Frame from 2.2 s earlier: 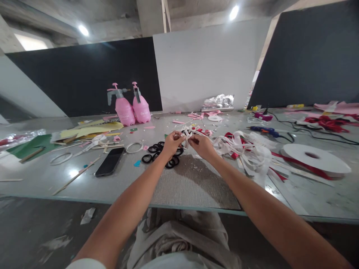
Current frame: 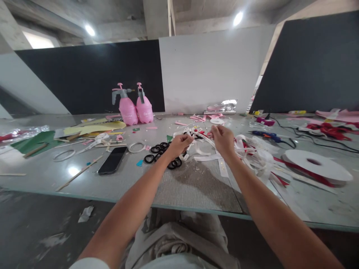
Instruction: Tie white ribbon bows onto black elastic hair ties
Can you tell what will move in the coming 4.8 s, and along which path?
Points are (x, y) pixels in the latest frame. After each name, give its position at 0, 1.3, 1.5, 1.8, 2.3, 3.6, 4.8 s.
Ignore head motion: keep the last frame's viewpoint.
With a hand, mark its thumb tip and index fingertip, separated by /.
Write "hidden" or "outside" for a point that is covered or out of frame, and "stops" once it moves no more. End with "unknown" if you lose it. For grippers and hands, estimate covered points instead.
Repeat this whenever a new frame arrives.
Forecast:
white ribbon with printed lettering: (201, 139) (190, 141) (190, 140) (191, 148) (190, 147) (193, 137) (191, 140)
left hand: (196, 137)/(188, 145) (184, 129)/(186, 134) (186, 130)/(187, 134) (183, 129)/(184, 131) (180, 127)/(180, 129) (190, 134)/(189, 133) (189, 133)/(186, 139)
right hand: (211, 127)/(209, 136) (198, 133)/(197, 138) (199, 133)/(198, 138) (197, 134)/(194, 140) (189, 146)/(192, 152) (199, 134)/(200, 134) (194, 138)/(196, 141)

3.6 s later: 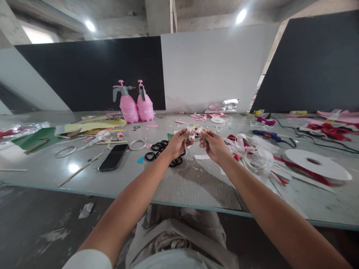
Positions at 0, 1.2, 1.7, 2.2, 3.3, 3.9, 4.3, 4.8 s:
left hand: (191, 131)/(190, 131) (190, 131)/(187, 137) (191, 131)/(189, 138) (196, 138)/(194, 143) (194, 139)/(193, 133) (189, 138)/(191, 138) (194, 138)/(193, 137) (190, 134)/(188, 140)
right hand: (200, 132)/(201, 132) (195, 135)/(196, 139) (194, 137)/(194, 139) (195, 136)/(195, 137) (192, 139)/(193, 142) (196, 139)/(197, 140) (198, 136)/(199, 138) (198, 136)/(198, 134)

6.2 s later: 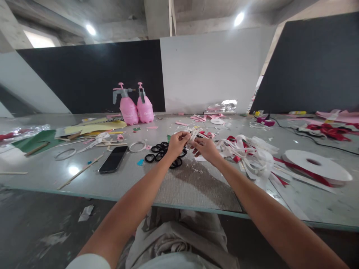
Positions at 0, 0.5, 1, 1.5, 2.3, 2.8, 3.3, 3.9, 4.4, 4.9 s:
right hand: (189, 143)/(192, 146) (189, 141)/(194, 149) (190, 139)/(193, 144) (197, 136)/(197, 140) (203, 133)/(200, 137) (202, 134)/(200, 139) (206, 131)/(207, 139) (196, 138)/(198, 134) (195, 137)/(196, 140) unknown

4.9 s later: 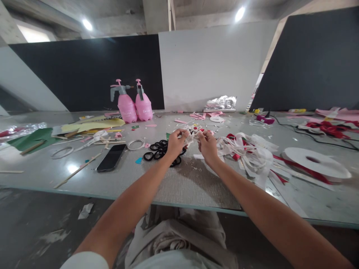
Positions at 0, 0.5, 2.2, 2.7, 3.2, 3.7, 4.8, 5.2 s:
left hand: (190, 132)/(189, 135) (188, 131)/(184, 128) (188, 131)/(188, 138) (187, 130)/(186, 139) (191, 135)/(189, 141) (190, 136)/(189, 141) (195, 139)/(196, 129) (197, 141)/(199, 131)

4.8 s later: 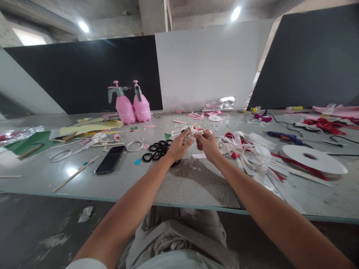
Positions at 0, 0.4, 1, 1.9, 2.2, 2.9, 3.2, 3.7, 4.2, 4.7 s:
white ribbon with printed lettering: (193, 133) (193, 135) (189, 135) (186, 135) (184, 133) (188, 136) (187, 136) (187, 136) (187, 135) (193, 133)
left hand: (194, 139)/(194, 129) (196, 141)/(197, 131) (189, 132)/(188, 133) (189, 133)/(187, 134) (187, 132)/(185, 135) (189, 132)/(190, 133) (189, 131)/(188, 136) (192, 136)/(191, 132) (187, 131)/(190, 133) (193, 135)/(194, 130)
right hand: (195, 132)/(198, 138) (195, 134)/(198, 138) (195, 135)/(194, 133) (188, 140)/(187, 131) (185, 142)/(184, 130) (194, 136)/(190, 133) (190, 138)/(186, 132) (197, 133)/(188, 131) (186, 143)/(184, 134) (196, 133)/(194, 128)

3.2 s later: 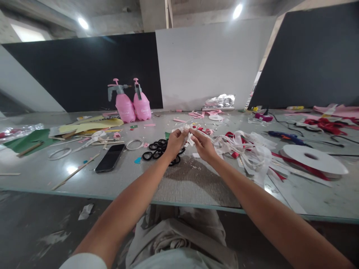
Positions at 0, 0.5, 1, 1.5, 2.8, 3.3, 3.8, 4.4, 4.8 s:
white ribbon with printed lettering: (188, 134) (188, 134) (188, 134) (194, 132) (197, 154) (196, 156) (196, 161) (190, 164) (189, 164)
left hand: (189, 129)/(189, 135) (193, 134)/(191, 130) (188, 130)/(190, 131) (194, 133)/(195, 129) (186, 168)/(196, 142) (191, 173)/(195, 141) (180, 171)/(192, 144) (196, 174)/(177, 139) (183, 176)/(180, 139)
right hand: (191, 137)/(186, 131) (197, 131)/(188, 130) (187, 142)/(185, 132) (196, 132)/(195, 127) (213, 159)/(208, 140) (214, 163)/(207, 143) (212, 169)/(205, 144) (196, 171)/(195, 149) (199, 172)/(191, 149)

